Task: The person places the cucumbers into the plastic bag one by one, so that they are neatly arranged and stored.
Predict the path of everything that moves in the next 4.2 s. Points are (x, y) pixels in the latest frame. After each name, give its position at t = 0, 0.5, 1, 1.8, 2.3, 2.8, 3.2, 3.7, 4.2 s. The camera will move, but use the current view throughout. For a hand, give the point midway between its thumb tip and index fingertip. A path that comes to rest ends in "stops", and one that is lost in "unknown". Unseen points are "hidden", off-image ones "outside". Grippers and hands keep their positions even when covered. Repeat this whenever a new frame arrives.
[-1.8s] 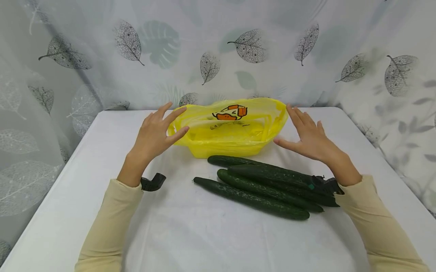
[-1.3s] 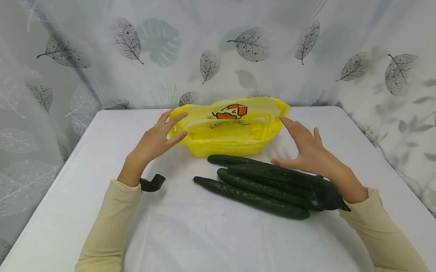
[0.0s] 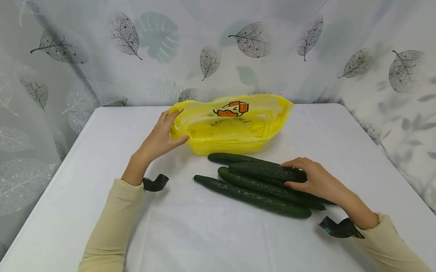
dark green cucumber: (269, 171) (269, 172) (268, 169) (270, 153) (267, 141) (264, 127) (258, 120) (250, 113) (243, 104)
right hand: (286, 176) (286, 176) (283, 174) (284, 160) (281, 150) (279, 137) (273, 130) (263, 121) (256, 113)

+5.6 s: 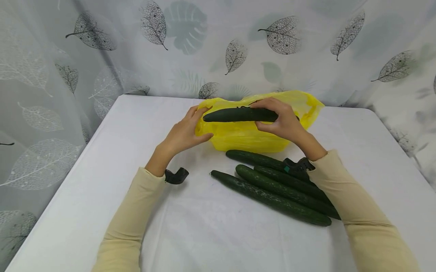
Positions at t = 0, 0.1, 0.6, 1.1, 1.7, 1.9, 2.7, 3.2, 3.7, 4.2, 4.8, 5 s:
right hand: (255, 115) (255, 115) (256, 117) (254, 117) (249, 120) (249, 122) (249, 115) (248, 116) (246, 124) (248, 133) (257, 140) (259, 146)

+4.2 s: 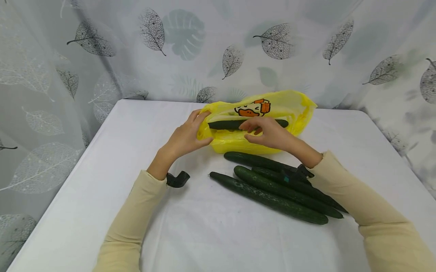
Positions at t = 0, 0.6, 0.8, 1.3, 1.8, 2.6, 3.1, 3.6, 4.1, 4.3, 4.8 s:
long dark green cucumber: (281, 168) (281, 168) (281, 168) (281, 168) (281, 168) (281, 167) (282, 165) (281, 162) (281, 159) (280, 156) (274, 142)
right hand: (245, 135) (254, 141) (256, 147) (263, 157) (272, 161) (271, 164) (273, 162) (274, 161) (278, 159) (280, 156) (277, 142)

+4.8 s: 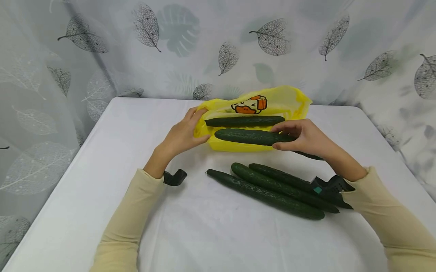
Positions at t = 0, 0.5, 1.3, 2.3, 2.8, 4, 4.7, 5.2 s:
long dark green cucumber: (271, 139) (266, 121) (256, 97) (238, 100) (243, 111) (245, 120) (246, 130) (247, 130)
right hand: (274, 139) (272, 121) (264, 101) (243, 103) (245, 113) (246, 121) (241, 128) (241, 129)

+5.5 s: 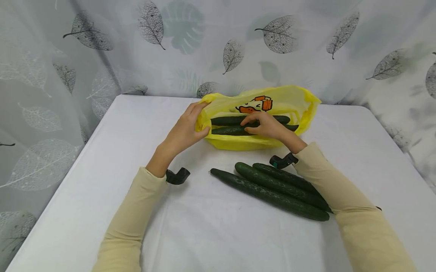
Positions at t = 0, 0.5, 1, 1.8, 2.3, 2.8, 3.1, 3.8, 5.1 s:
dark green cucumber: (305, 184) (305, 184) (305, 184) (305, 184) (305, 184) (305, 184) (305, 184) (309, 179) (313, 142)
right hand: (245, 128) (245, 129) (244, 135) (263, 157) (274, 168) (279, 173) (280, 174) (286, 167) (298, 126)

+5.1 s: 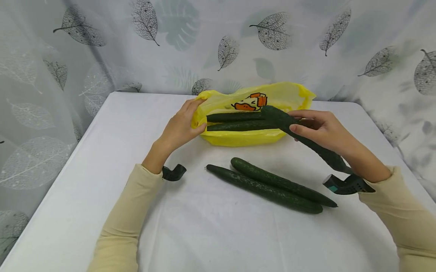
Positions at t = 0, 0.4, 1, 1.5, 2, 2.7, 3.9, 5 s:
dark green cucumber: (307, 138) (298, 118) (280, 92) (265, 89) (251, 101) (249, 112) (249, 122) (251, 133)
right hand: (292, 122) (288, 104) (275, 83) (258, 85) (241, 96) (238, 108) (229, 120) (225, 135)

